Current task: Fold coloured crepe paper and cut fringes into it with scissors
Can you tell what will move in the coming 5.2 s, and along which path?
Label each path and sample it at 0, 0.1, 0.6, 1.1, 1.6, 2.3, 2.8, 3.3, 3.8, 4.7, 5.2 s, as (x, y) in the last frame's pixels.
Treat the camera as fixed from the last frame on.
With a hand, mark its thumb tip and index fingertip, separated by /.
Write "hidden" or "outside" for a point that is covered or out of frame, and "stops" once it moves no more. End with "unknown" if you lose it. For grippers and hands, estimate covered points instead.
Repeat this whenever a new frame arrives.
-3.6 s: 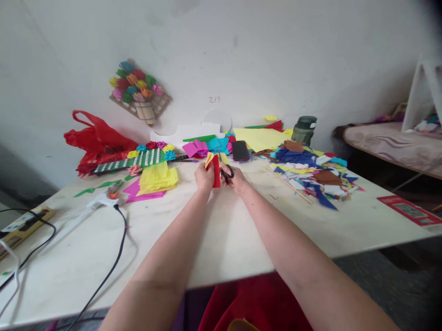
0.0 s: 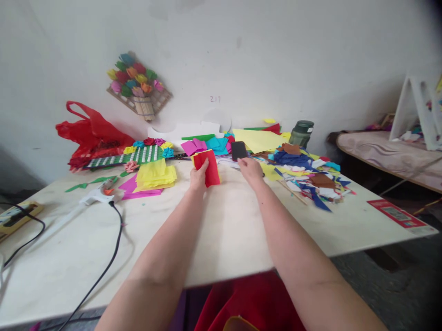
red crepe paper squares: (209, 168) (211, 169) (216, 172) (216, 168) (215, 169) (214, 168) (214, 167) (218, 170) (217, 167) (218, 172) (217, 171)
yellow crepe paper squares: (194, 158) (195, 159) (201, 160) (202, 160) (202, 157) (203, 156) (202, 156) (207, 155) (206, 159) stops
left hand: (208, 159)/(208, 161) (211, 160)/(211, 162) (214, 163)/(213, 165) (208, 162)/(209, 165) (203, 160)/(209, 166) (206, 162)/(205, 172) (206, 161)/(203, 171) (210, 161)/(207, 170) (205, 160)/(203, 172) (215, 170)/(214, 170) (213, 169)/(212, 170)
right hand: (239, 161)/(238, 165) (228, 158)/(226, 168) (223, 168)/(226, 175) (227, 165)/(227, 170) (227, 165)/(226, 171) (225, 165)/(224, 171) (224, 165)/(225, 172) (223, 164)/(220, 166) (228, 163)/(227, 172) (224, 166)/(226, 169) (229, 164)/(234, 160)

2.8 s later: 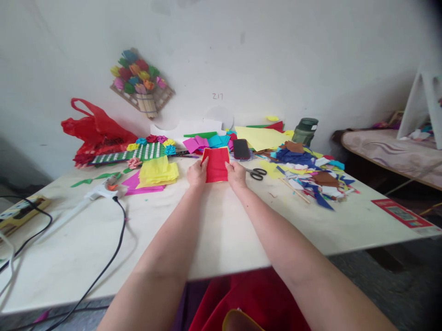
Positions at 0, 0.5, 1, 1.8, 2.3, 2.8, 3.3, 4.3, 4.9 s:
red crepe paper squares: (216, 165) (220, 167) (219, 165) (220, 170) (219, 168) (219, 170) (224, 166) (224, 173) (222, 174)
yellow crepe paper squares: (204, 154) (209, 153) (208, 157) (206, 159) (205, 158) (205, 160) (207, 168) (155, 168) (163, 171)
left hand: (208, 158)/(204, 169) (212, 158)/(209, 168) (207, 157)/(205, 169) (217, 167)/(216, 168) (215, 166)/(214, 167) (215, 166)/(214, 167) (210, 165)/(210, 169) (145, 160)/(144, 161) (163, 173)/(163, 165)
right hand: (226, 163)/(226, 170) (224, 161)/(222, 163) (230, 161)/(229, 169) (226, 164)/(228, 167) (231, 161)/(236, 158) (226, 165)/(227, 167) (232, 162)/(231, 162) (229, 165)/(230, 165) (228, 166)/(228, 169)

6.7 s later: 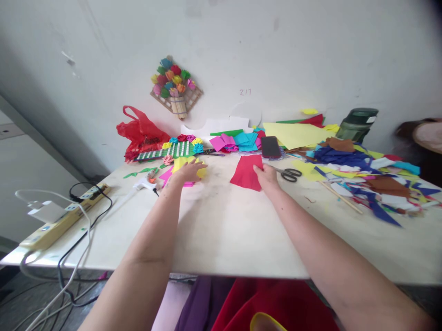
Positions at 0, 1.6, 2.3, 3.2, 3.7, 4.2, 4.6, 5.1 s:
red crepe paper squares: (247, 173) (250, 169) (258, 171) (265, 174) (267, 166) stops
lavender yarn strand: hidden hidden (253, 158) (244, 159) (241, 159) (242, 159) (243, 158) (246, 155)
left hand: (197, 180)/(207, 167) (246, 161)/(242, 162) (252, 164)/(247, 156) (237, 156)/(236, 154) (229, 151)/(232, 151) (233, 149)/(239, 147) stops
right hand: (254, 166)/(259, 172) (257, 166)/(256, 164) (258, 161)/(259, 155) (254, 171)/(255, 165) (246, 159)/(245, 162) (246, 158)/(245, 158) (250, 158)/(249, 157) (259, 151)/(276, 141)

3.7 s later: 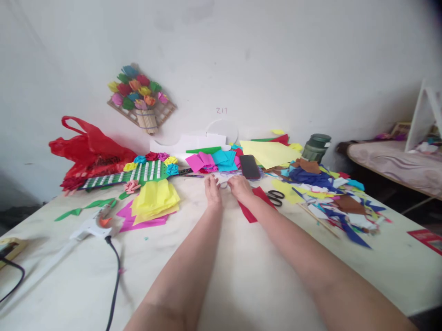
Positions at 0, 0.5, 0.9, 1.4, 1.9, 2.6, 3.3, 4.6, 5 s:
black smartphone: (249, 166) (249, 166) (249, 166) (248, 163) (248, 162) (234, 157) (230, 165) (227, 162) (225, 161)
lavender yarn strand: (223, 183) (225, 183) (226, 182) (229, 179) (228, 180) (228, 181) (229, 184) (233, 185) (232, 184)
left hand: (211, 176)/(214, 175) (215, 174)/(220, 170) (216, 173)/(221, 170) (213, 173)/(219, 170) (211, 173)/(217, 171) (213, 173)/(218, 171) (213, 173)/(218, 172) (211, 165)/(217, 164) (208, 167)/(214, 166)
right hand: (229, 183)/(227, 185) (228, 181)/(227, 180) (233, 181)/(231, 180) (240, 172)/(256, 161) (242, 171)/(258, 160) (232, 167)/(247, 154) (241, 169)/(242, 165) (231, 169)/(228, 169) (241, 164)/(238, 164)

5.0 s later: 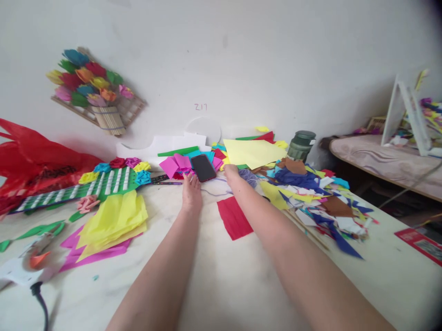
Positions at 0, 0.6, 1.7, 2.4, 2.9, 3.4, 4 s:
large pale yellow paper sheet: (253, 152) (253, 152) (263, 147) (264, 143) (262, 144) stops
lavender yarn strand: (213, 193) (213, 194) (213, 194) (227, 191) (227, 191) (227, 191) hidden
left hand: (183, 175)/(192, 172) (182, 175)/(192, 172) (182, 176)/(193, 172) (213, 178)/(211, 170) (218, 181)/(213, 170) (218, 181)/(213, 169) (229, 182)/(227, 174)
right hand: (223, 168)/(221, 167) (220, 164)/(218, 162) (233, 144)/(229, 145) (238, 146)/(234, 139) (235, 155)/(233, 142) unknown

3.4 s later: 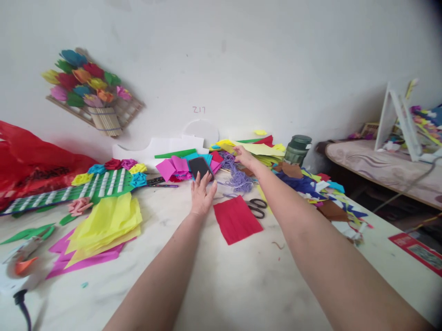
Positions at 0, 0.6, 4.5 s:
left hand: (215, 184)/(210, 172) (226, 185)/(224, 177) (223, 155)/(226, 161)

